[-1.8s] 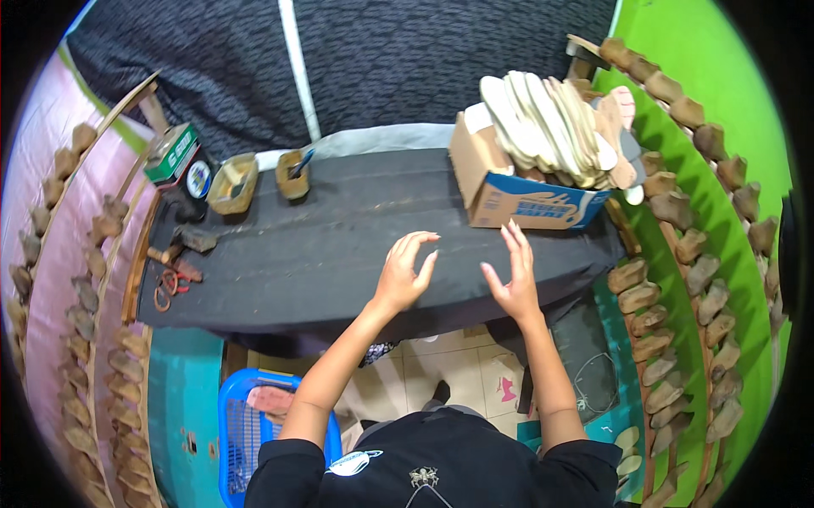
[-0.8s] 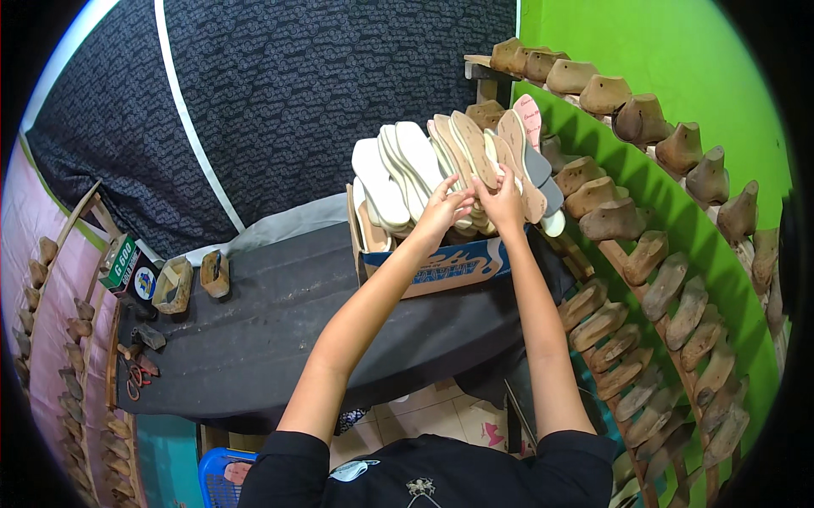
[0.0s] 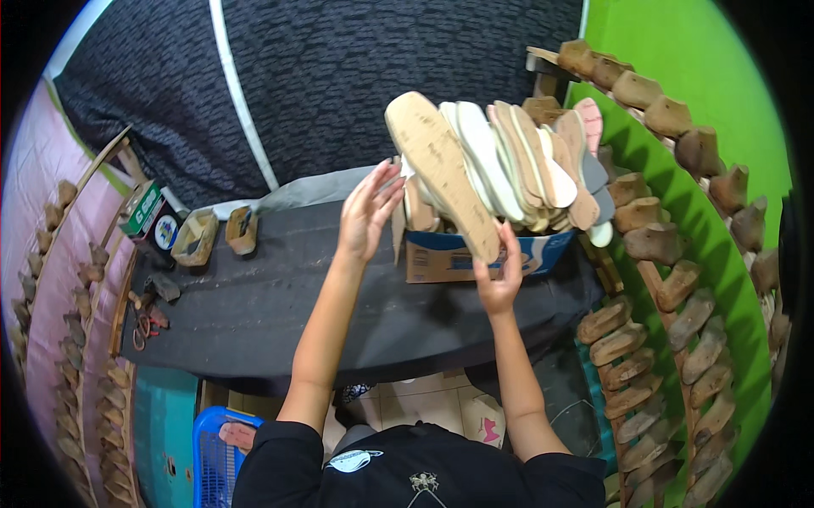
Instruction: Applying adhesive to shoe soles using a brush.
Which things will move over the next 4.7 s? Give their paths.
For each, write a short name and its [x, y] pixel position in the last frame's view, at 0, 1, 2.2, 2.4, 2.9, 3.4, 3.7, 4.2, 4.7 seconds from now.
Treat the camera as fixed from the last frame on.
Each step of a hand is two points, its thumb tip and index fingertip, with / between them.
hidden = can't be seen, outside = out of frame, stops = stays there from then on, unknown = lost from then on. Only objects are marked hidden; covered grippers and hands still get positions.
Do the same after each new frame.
tan shoe insole: [443, 171] [262, 307] [261, 298] [261, 298] [261, 299] stops
blue-handled glue brush: [244, 222] [244, 222] [246, 220] [242, 219] [253, 211] [249, 241] [243, 283] [236, 303] [253, 300]
left hand: [371, 179]/[388, 165] [222, 298]/[231, 299] [230, 285]/[239, 289] [230, 285]/[238, 290] [229, 285]/[237, 291] [228, 286]/[235, 293] [228, 289]/[232, 298] stops
right hand: [480, 257]/[506, 225] [294, 286]/[284, 268] [253, 215]/[256, 212] [251, 216]/[254, 213] [266, 204]/[266, 202] [272, 223]/[270, 226] [260, 275]/[260, 273] [248, 307]/[245, 299] [262, 304]/[262, 295]

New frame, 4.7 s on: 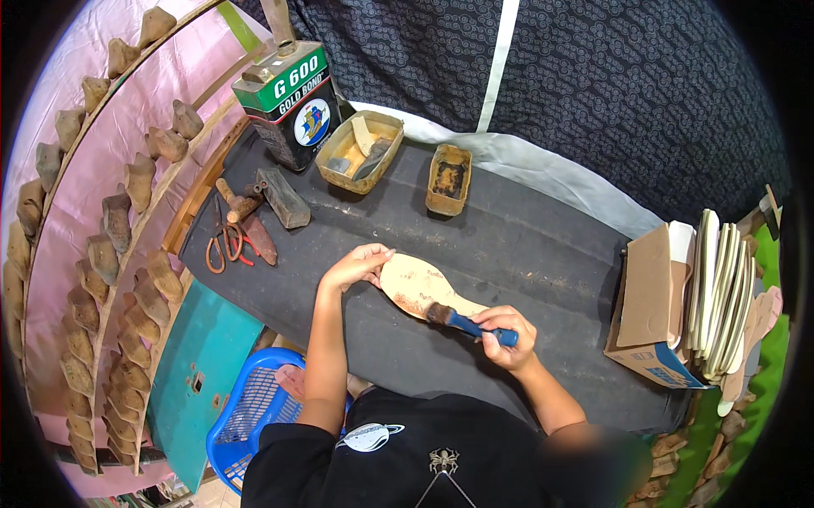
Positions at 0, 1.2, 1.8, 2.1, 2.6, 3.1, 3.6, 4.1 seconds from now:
blue-handled glue brush: [469, 326] [436, 308] [453, 310] [441, 309] [458, 306] [484, 322] [467, 317] [454, 300]
right hand: [476, 333]/[485, 324] [452, 320]/[458, 312] [472, 320]/[477, 312] [456, 323]/[462, 315] [476, 319]/[483, 312] [498, 322]/[501, 320] [483, 319]/[486, 318] [472, 311]/[478, 306]

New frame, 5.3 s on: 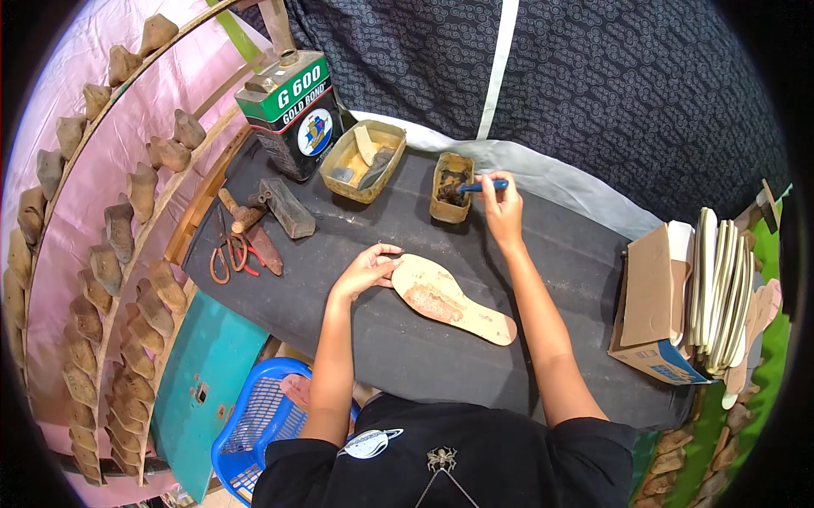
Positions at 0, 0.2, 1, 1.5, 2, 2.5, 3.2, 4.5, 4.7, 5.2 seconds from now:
blue-handled glue brush: [474, 187] [478, 187] [500, 207] [461, 284] [482, 296] [461, 280] [480, 269] [475, 261] [492, 258] [465, 252]
right hand: [484, 180]/[488, 179] [490, 179]/[493, 178] [535, 204]/[535, 204] [477, 288]/[487, 276] [489, 290]/[500, 286] [475, 284]/[484, 274] [494, 255]/[501, 254] [482, 235]/[488, 238] [497, 229]/[502, 234] [475, 227]/[480, 232]

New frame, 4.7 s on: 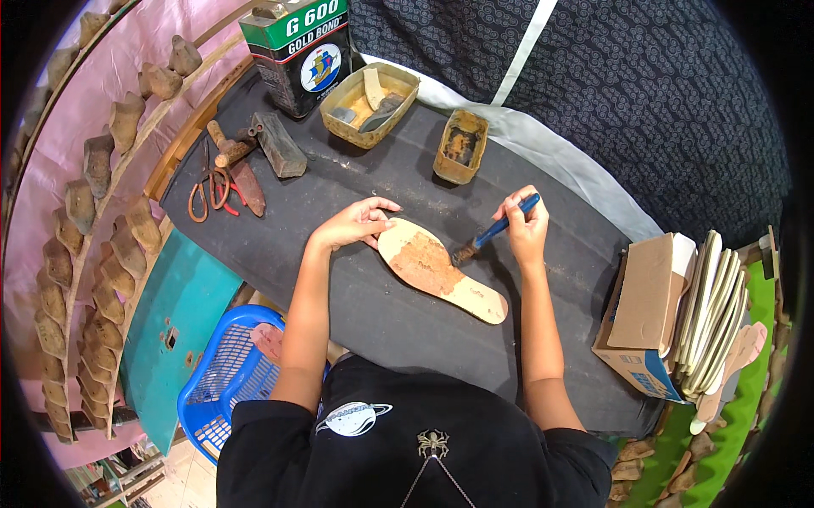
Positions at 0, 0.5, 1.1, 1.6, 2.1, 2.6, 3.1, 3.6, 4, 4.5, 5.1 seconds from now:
tan shoe insole: [439, 274] [437, 276] [437, 275] [437, 273] [429, 259] [431, 255] [433, 253] [423, 240] [411, 234] stops
blue-handled glue brush: [495, 229] [466, 216] [459, 215] [505, 231] [489, 147] [491, 141] [490, 143] [508, 163] [463, 253] [450, 266] [447, 265]
left hand: [392, 224]/[398, 212] [393, 227]/[399, 213] [393, 229]/[398, 213] [393, 222]/[397, 208] [381, 202]/[386, 191] [383, 201]/[386, 187] [384, 203]/[383, 186] [371, 191]/[365, 176] [364, 187]/[357, 174] stops
right hand: [505, 199]/[510, 205] [482, 193]/[486, 199] [481, 192]/[485, 197] [527, 210]/[529, 214] [501, 141]/[508, 142] [502, 134]/[508, 136] [498, 140]/[506, 141] [532, 166]/[537, 166] [474, 255]/[489, 249] [455, 272]/[470, 267] [452, 272]/[466, 264]

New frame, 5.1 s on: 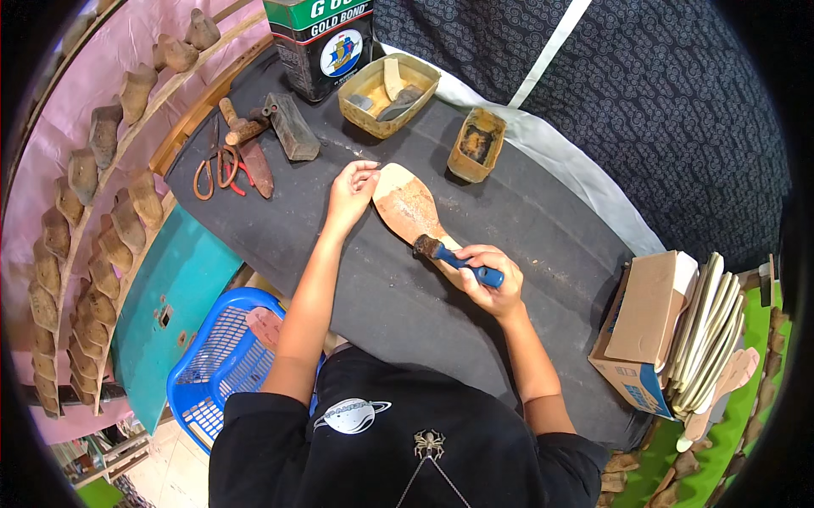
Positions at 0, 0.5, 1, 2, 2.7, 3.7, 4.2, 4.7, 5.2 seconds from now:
blue-handled glue brush: [457, 262] [470, 260] [487, 270] [498, 262] [508, 256] [520, 161] [511, 146] [510, 153] [526, 209]
right hand: [461, 270]/[476, 263] [480, 262]/[493, 259] [488, 262]/[500, 261] [507, 248]/[515, 254] [521, 239]/[527, 245] [540, 171]/[549, 166] [514, 150]/[524, 146] [512, 156]/[522, 152] [554, 211]/[560, 213]

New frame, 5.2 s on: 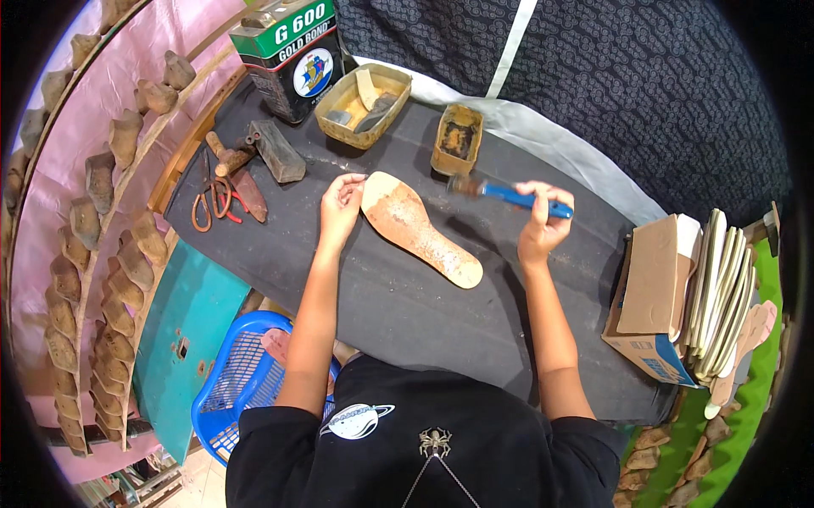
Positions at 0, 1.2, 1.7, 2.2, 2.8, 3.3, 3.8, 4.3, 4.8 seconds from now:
blue-handled glue brush: [510, 196] [493, 290] [504, 288] [500, 278] [524, 287] [516, 275] [510, 272] [523, 293] [488, 312]
right hand: [539, 193]/[545, 194] [506, 294]/[517, 293] [521, 289]/[530, 287] [523, 281]/[528, 277] [545, 281]/[548, 281] [535, 271]/[542, 273] [530, 272]/[538, 271] [530, 287]/[542, 289] [467, 332]/[496, 319]

